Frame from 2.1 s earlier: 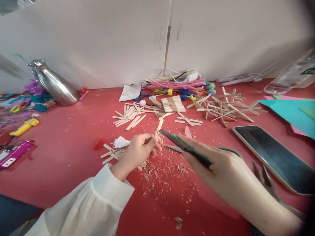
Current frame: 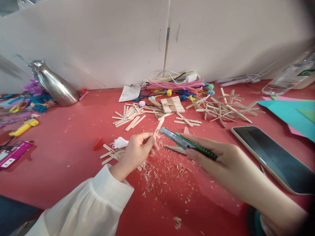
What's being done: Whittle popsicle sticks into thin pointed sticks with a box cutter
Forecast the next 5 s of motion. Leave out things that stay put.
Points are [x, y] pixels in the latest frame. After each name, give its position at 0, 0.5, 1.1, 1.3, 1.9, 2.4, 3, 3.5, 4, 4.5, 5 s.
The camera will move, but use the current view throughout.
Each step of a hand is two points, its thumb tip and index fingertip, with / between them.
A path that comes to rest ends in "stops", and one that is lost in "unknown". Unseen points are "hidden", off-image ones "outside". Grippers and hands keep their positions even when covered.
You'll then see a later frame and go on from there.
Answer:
green and black box cutter: [191, 145] [192, 148] [190, 145] [188, 148] [186, 149] [188, 151] [191, 148] [191, 144] [191, 144] [188, 148] [184, 153]
left hand: [156, 136]/[158, 147] [156, 135]/[153, 148] [154, 134]/[155, 146] [155, 134]/[154, 147] [156, 135]/[155, 147] [158, 136]/[152, 148] [156, 135]/[156, 147] [156, 136]/[161, 141] [156, 134]/[161, 141] [158, 134]/[162, 143] [159, 137]/[157, 151]
right hand: [188, 149]/[177, 135] [189, 153]/[179, 137] [186, 150]/[180, 135] [184, 153]/[175, 138] [181, 152]/[173, 147] [191, 152]/[179, 138] [189, 153]/[178, 135] [187, 149]/[178, 134] [188, 148]/[178, 137] [184, 154]/[176, 138] [191, 156]/[179, 139]

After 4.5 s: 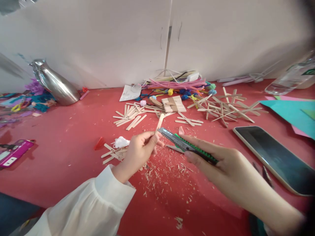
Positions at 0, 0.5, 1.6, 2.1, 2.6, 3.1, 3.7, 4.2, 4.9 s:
green and black box cutter: [190, 147] [186, 153] [192, 151] [198, 135] [197, 135] [196, 137] [191, 147] stops
wooden popsicle stick: [158, 128] [160, 130] [160, 132] [173, 143] [175, 141] [170, 142] [160, 129] stops
left hand: [159, 134]/[163, 143] [160, 137]/[158, 151] [159, 137]/[156, 151] [173, 144]/[176, 143] [173, 136]/[168, 146] [162, 130]/[163, 145] [153, 128]/[154, 131] [156, 131]/[157, 136] [156, 133]/[158, 137]
right hand: [186, 154]/[177, 138] [192, 155]/[180, 139] [196, 151]/[183, 137] [189, 134]/[195, 142] [185, 141]/[188, 142] [185, 143]/[189, 146] [189, 151]/[179, 140] [189, 151]/[180, 138] [186, 152]/[179, 144]

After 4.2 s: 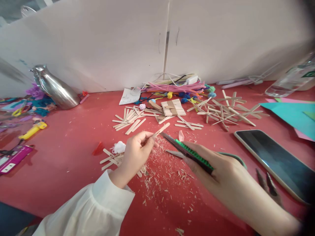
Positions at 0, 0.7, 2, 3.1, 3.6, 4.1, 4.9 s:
green and black box cutter: [191, 154] [190, 155] [180, 155] [187, 159] [185, 162] [180, 155] [190, 156]
left hand: [155, 136]/[157, 141] [155, 138]/[158, 142] [157, 142]/[158, 148] [158, 140]/[159, 142] [155, 141]/[157, 145] [157, 141]/[158, 147] [157, 139]/[156, 144]
right hand: [189, 157]/[179, 144] [186, 159]/[178, 150] [203, 171]/[182, 149] [194, 164]/[183, 148] [191, 167]/[176, 149] [192, 165]/[178, 147] [184, 161]/[184, 168]

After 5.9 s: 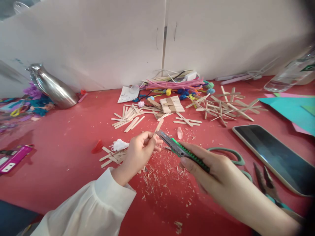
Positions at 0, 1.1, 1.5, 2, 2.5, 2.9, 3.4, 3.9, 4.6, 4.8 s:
green and black box cutter: [186, 153] [187, 152] [188, 155] [188, 152] [185, 155] [175, 153] [187, 156] [195, 149] [188, 143] [183, 146]
wooden popsicle stick: [157, 130] [157, 131] [158, 132] [157, 131] [157, 132] [158, 136] [156, 135] [154, 133] [163, 147] [163, 141]
left hand: [158, 136]/[158, 142] [156, 137]/[158, 144] [156, 137]/[158, 144] [156, 136]/[158, 142] [156, 137]/[159, 142] [156, 140]/[159, 148] [156, 139]/[157, 147] [155, 137]/[154, 147] [166, 147]/[163, 154] [170, 144]/[168, 152]
right hand: [181, 158]/[181, 163] [182, 156]/[181, 161] [182, 152]/[186, 167] [183, 157]/[180, 159] [184, 161]/[175, 153] [194, 169]/[174, 147] [191, 157]/[180, 144] [192, 152]/[184, 141] [178, 149]/[188, 156] [175, 153]/[180, 158]

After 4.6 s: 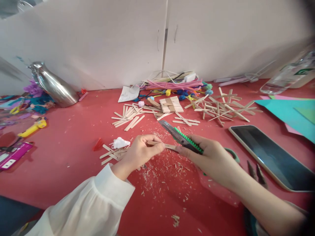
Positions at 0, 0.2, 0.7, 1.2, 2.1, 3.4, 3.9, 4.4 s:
green and black box cutter: [186, 141] [181, 144] [187, 143] [185, 149] [177, 148] [184, 148] [187, 148] [186, 140]
wooden popsicle stick: [162, 145] [162, 139] [156, 135] [154, 130] [155, 129] [157, 130] [156, 129] [156, 138]
left hand: [165, 145]/[162, 151] [169, 142]/[167, 149] [160, 136]/[159, 144] [156, 136]/[159, 145] [153, 138]/[153, 148] [157, 136]/[155, 147] [157, 137]/[157, 147] [170, 144]/[167, 145]
right hand: [176, 147]/[186, 154] [174, 150]/[179, 156] [180, 149]/[181, 149] [182, 154]/[177, 150] [192, 155]/[176, 141] [181, 152]/[188, 165] [182, 152]/[186, 161] [175, 149]/[180, 146]

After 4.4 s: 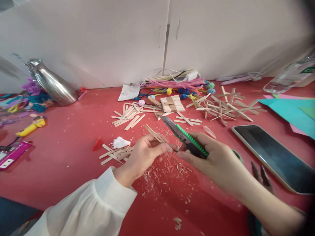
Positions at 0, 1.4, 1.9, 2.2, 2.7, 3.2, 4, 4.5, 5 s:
green and black box cutter: [188, 140] [199, 130] [193, 135] [185, 143] [192, 138] [194, 145] [192, 147] [181, 146] [179, 146]
wooden popsicle stick: [157, 138] [178, 150] [168, 150] [162, 144] [167, 144] [156, 128] [155, 123] [155, 127] [156, 131]
left hand: [172, 144]/[169, 146] [173, 154]/[174, 155] [177, 156]/[173, 155] [175, 146]/[173, 151] [167, 145]/[165, 154] [153, 128]/[155, 138] [151, 126]/[152, 137] [150, 130]/[153, 140] [153, 133]/[155, 143]
right hand: [177, 149]/[182, 146] [189, 140]/[190, 133] [183, 144]/[184, 138] [177, 153]/[177, 146] [184, 146]/[183, 138] [190, 148]/[184, 135] [192, 148]/[182, 137] [200, 155]/[180, 141] [202, 158]/[179, 143]

